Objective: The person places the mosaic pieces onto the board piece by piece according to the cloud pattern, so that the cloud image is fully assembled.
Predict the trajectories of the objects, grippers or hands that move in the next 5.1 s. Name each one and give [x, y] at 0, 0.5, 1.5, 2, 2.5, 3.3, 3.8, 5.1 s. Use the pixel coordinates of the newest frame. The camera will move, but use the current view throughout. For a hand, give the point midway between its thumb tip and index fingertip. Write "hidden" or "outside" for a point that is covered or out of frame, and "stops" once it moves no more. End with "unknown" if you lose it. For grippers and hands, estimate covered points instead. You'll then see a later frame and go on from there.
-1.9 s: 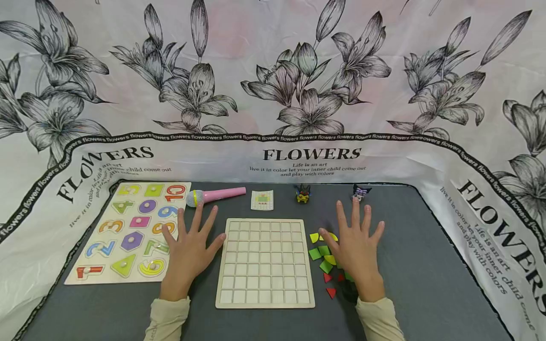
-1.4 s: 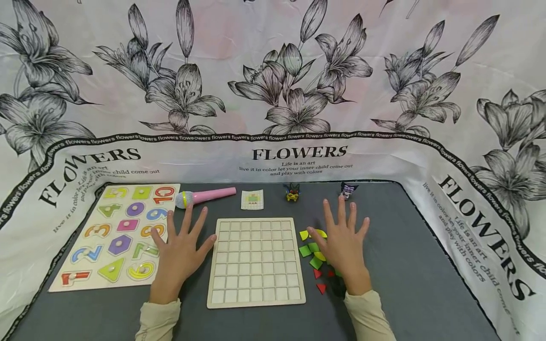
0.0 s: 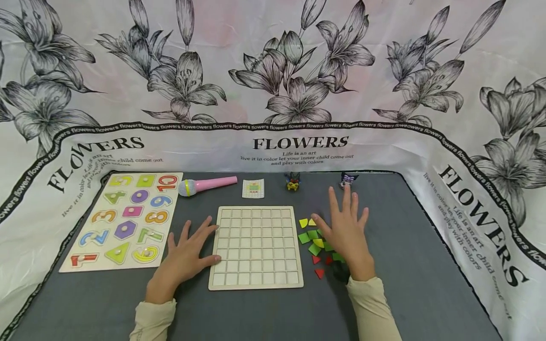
orange square tile: hidden hidden hidden hidden [338, 224] [339, 227] [319, 221] [261, 220]

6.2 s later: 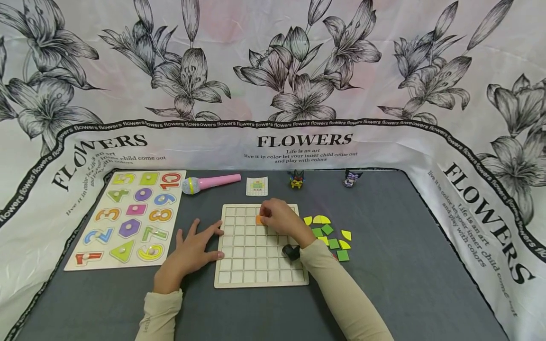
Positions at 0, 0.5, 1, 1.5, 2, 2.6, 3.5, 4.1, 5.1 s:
yellow quarter-circle tile: [326, 220] [326, 220] [326, 220] [326, 220] [326, 220] [325, 219] [325, 219] [325, 219] [282, 216]
right hand: [265, 219] [272, 212] [299, 206] [329, 210] [341, 218] [319, 215] [328, 216] [327, 218] [287, 212]

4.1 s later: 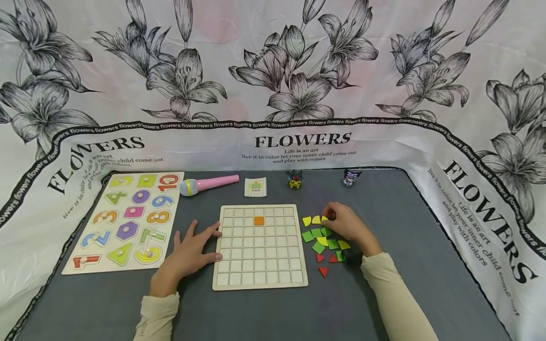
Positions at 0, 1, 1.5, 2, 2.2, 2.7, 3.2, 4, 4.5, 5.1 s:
yellow quarter-circle tile: [324, 219] [280, 216] [268, 221] stops
right hand: [326, 218] [285, 213] [273, 217] [272, 218] [271, 218] [271, 219] [277, 220] [320, 226] [343, 230] [347, 235]

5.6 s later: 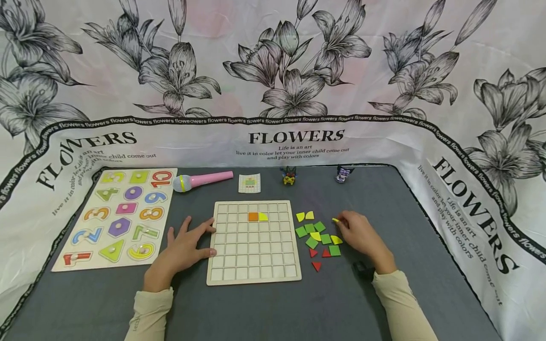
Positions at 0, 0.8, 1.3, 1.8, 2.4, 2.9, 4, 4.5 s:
yellow quarter-circle tile: [336, 221] [322, 220] [297, 220] [280, 222] [272, 226] stops
right hand: [340, 223] [325, 219] [302, 218] [287, 221] [277, 223] [277, 224] [308, 222] [330, 230]

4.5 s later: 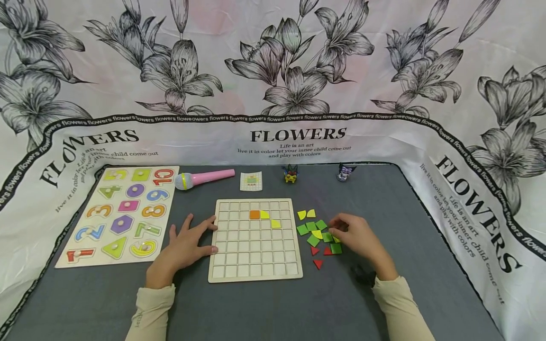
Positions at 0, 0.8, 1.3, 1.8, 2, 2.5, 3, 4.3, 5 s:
yellow quarter-circle tile: [336, 239] [337, 237] [323, 229] [299, 228] [291, 227] [282, 229] [274, 234] stops
right hand: [331, 229] [338, 235] [324, 227] [302, 226] [295, 225] [285, 226] [281, 230] [282, 230] [313, 212]

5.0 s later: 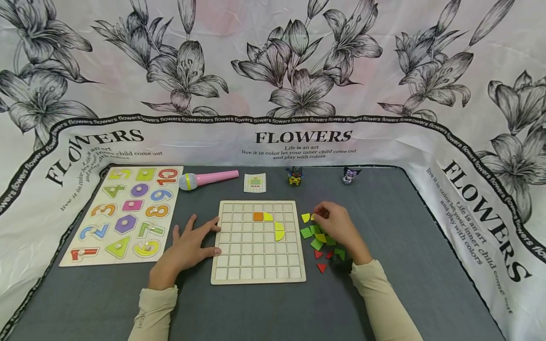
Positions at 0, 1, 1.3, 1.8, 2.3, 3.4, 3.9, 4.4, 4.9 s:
yellow quarter-circle tile: [313, 217] [316, 217] [315, 218] [307, 216] [288, 216] [248, 215] stops
right hand: [317, 215] [320, 217] [321, 215] [312, 212] [295, 212] [254, 212] stops

